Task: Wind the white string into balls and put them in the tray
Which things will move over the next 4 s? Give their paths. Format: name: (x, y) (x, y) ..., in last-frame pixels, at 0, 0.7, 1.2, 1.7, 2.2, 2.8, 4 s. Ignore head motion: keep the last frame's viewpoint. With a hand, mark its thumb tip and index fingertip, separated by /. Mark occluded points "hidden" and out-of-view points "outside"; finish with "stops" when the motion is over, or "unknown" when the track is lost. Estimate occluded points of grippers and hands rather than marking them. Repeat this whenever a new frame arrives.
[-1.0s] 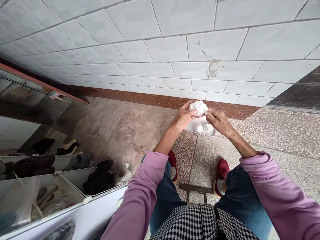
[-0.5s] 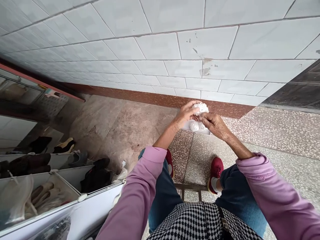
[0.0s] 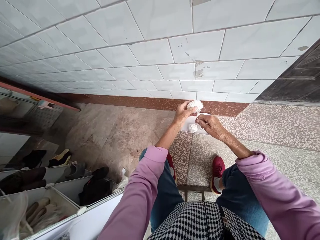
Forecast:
ball of white string: (195, 106) (187, 126) (176, 114) (177, 119) (178, 126) (171, 119) (181, 123)
left hand: (199, 108)/(196, 102) (189, 128)/(193, 123) (177, 117)/(177, 108) (174, 128)/(175, 113) (180, 129)/(178, 119) (176, 124)/(173, 113) (179, 134)/(180, 118)
right hand: (196, 121)/(201, 126) (186, 111)/(197, 118) (177, 128)/(185, 133) (177, 118)/(187, 123) (176, 120)/(184, 125) (171, 133)/(180, 137) (192, 112)/(192, 118)

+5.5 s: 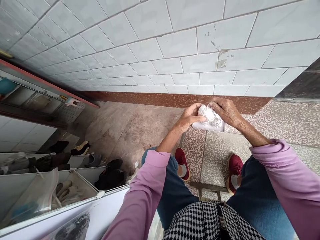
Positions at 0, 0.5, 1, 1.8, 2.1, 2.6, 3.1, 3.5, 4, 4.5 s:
ball of white string: (206, 113) (198, 107) (202, 107) (206, 113) (199, 104) (194, 109) (197, 106) (207, 117) (194, 107) (202, 113)
left hand: (208, 119)/(205, 109) (203, 112)/(194, 104) (201, 114)/(201, 101) (211, 120)/(206, 108) (200, 106)/(200, 102) (201, 112)/(192, 107) (200, 106)/(196, 102) (207, 117)/(207, 116) (198, 108)/(193, 104) (199, 114)/(201, 108)
right hand: (208, 102)/(213, 110) (200, 120)/(205, 125) (205, 110)/(211, 116) (206, 103)/(213, 108) (203, 107)/(205, 114) (199, 111)/(198, 113) (200, 120)/(203, 123) (207, 104)/(214, 111) (198, 121)/(204, 126) (203, 106)/(209, 110)

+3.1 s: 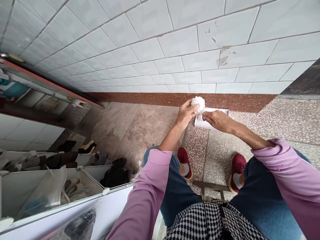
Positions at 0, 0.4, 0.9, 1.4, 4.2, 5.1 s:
ball of white string: (198, 104) (209, 115) (196, 105) (204, 111) (210, 86) (211, 99)
left hand: (201, 104)/(198, 101) (209, 115)/(209, 114) (199, 107)/(194, 102) (201, 112)/(203, 106) (206, 84)/(210, 86) (212, 101)/(213, 96)
right hand: (202, 118)/(204, 122) (209, 102)/(215, 109) (199, 119)/(205, 124) (204, 104)/(210, 108) unknown

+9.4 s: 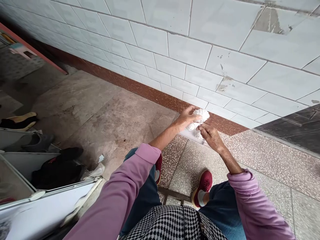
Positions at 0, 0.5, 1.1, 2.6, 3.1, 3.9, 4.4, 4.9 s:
ball of white string: (202, 115) (209, 124) (205, 117) (205, 126) (200, 118) (200, 118) (207, 120) (207, 128)
left hand: (202, 118)/(199, 111) (210, 123)/(208, 122) (205, 120)/(205, 113) (206, 133)/(208, 121) (206, 122)/(201, 114) (204, 122)/(200, 113) (205, 121)/(204, 117) (209, 128)/(205, 129)
right hand: (198, 126)/(199, 133) (207, 123)/(209, 129) (201, 126)/(202, 131) (210, 119)/(213, 124) (200, 130)/(200, 137) (200, 127)/(202, 135) (207, 122)/(211, 131) (214, 120)/(216, 129)

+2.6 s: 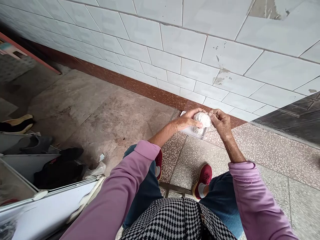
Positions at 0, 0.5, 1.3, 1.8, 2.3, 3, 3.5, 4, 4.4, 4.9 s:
ball of white string: (202, 120) (197, 112) (197, 112) (204, 114) (205, 122) (198, 113) (201, 113) (199, 124) (197, 107) (197, 119)
left hand: (203, 127)/(205, 115) (203, 116)/(198, 109) (201, 116)/(197, 107) (202, 115)/(201, 111) (206, 122)/(203, 123) (200, 118)/(200, 110) (200, 115)/(198, 108) (200, 128)/(204, 120) (192, 109)/(199, 104) (198, 124)/(200, 115)
right hand: (207, 113)/(210, 117) (197, 124)/(198, 131) (198, 122)/(200, 129) (204, 116)/(209, 124) (211, 113)/(213, 123) (199, 122)/(204, 130) (200, 120)/(202, 127) (203, 119)/(210, 126) (206, 116)/(210, 124) (203, 118)/(209, 125)

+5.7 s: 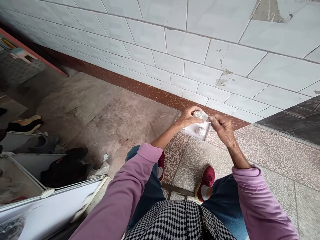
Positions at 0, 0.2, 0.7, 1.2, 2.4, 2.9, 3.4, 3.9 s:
ball of white string: (201, 117) (208, 122) (200, 114) (209, 124) (201, 110) (211, 126) (200, 113) (207, 118)
left hand: (203, 122)/(202, 112) (206, 125)/(208, 118) (202, 120)/(201, 111) (209, 126)/(210, 118) (201, 113)/(197, 107) (208, 129)/(211, 122) (203, 121)/(203, 111) (206, 124)/(209, 113)
right hand: (208, 117)/(207, 125) (215, 114)/(216, 123) (201, 124)/(205, 131) (213, 115)/(216, 123) (199, 124)/(202, 130) (214, 115)/(219, 125) (205, 123)/(209, 131) (211, 117)/(215, 126)

